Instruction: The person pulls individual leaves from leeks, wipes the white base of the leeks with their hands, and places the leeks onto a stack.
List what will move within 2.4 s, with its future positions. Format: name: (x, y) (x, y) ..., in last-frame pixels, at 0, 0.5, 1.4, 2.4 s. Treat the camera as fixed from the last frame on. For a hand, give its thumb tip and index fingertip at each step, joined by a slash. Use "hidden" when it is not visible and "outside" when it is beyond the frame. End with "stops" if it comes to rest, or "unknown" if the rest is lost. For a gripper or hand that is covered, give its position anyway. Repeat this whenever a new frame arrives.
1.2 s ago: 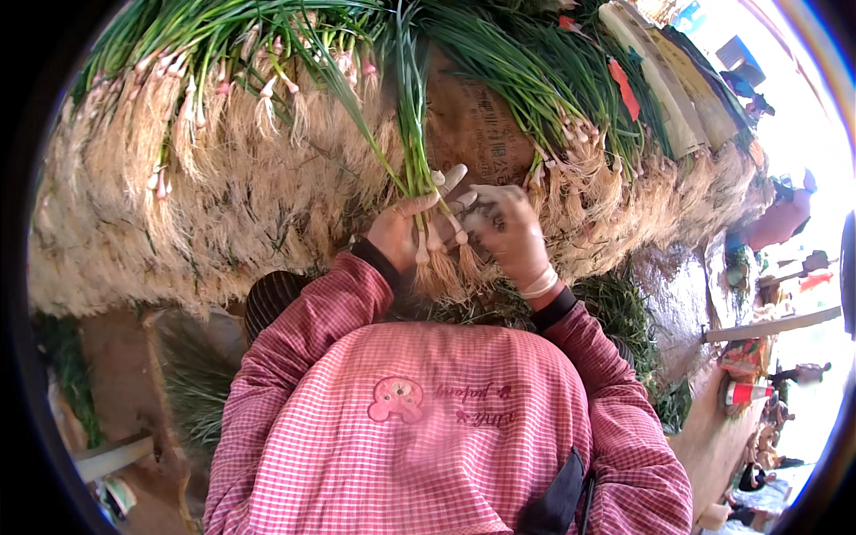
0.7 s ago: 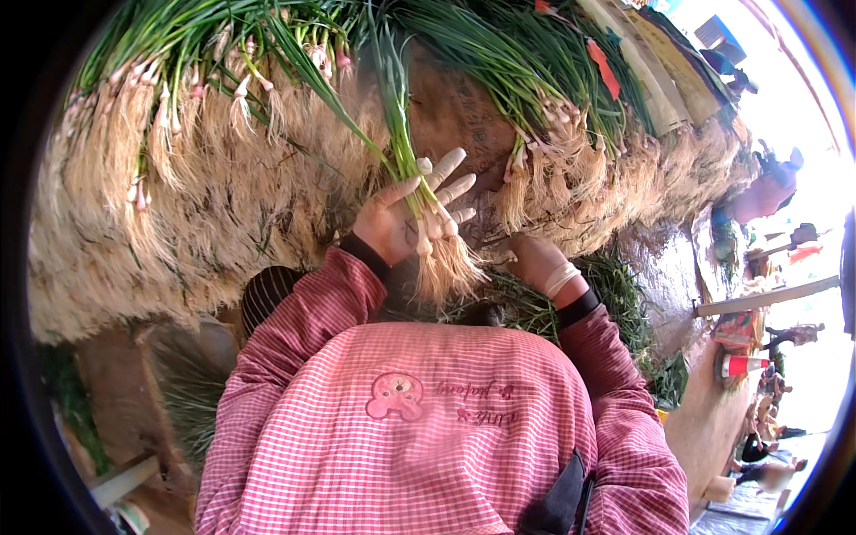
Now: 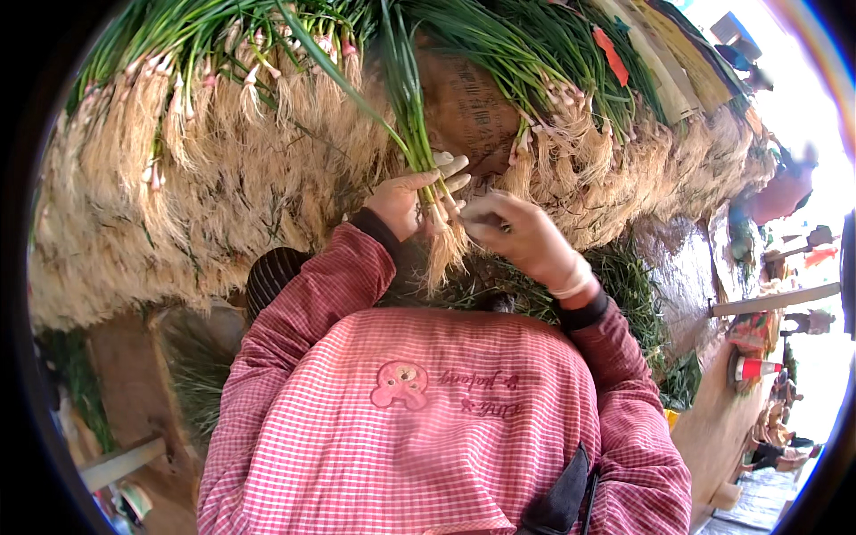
bunch of green leeks: (420, 154) (424, 153) (388, 144) (403, 160)
single green leek: hidden hidden (525, 78) (437, 142)
left hand: (433, 167)/(450, 160) (424, 164)/(446, 174) (408, 162)/(426, 157) (433, 193)/(441, 197)
right hand: (474, 226)/(473, 219) (451, 190)/(452, 179) (526, 126)/(532, 120) (472, 210)/(474, 210)

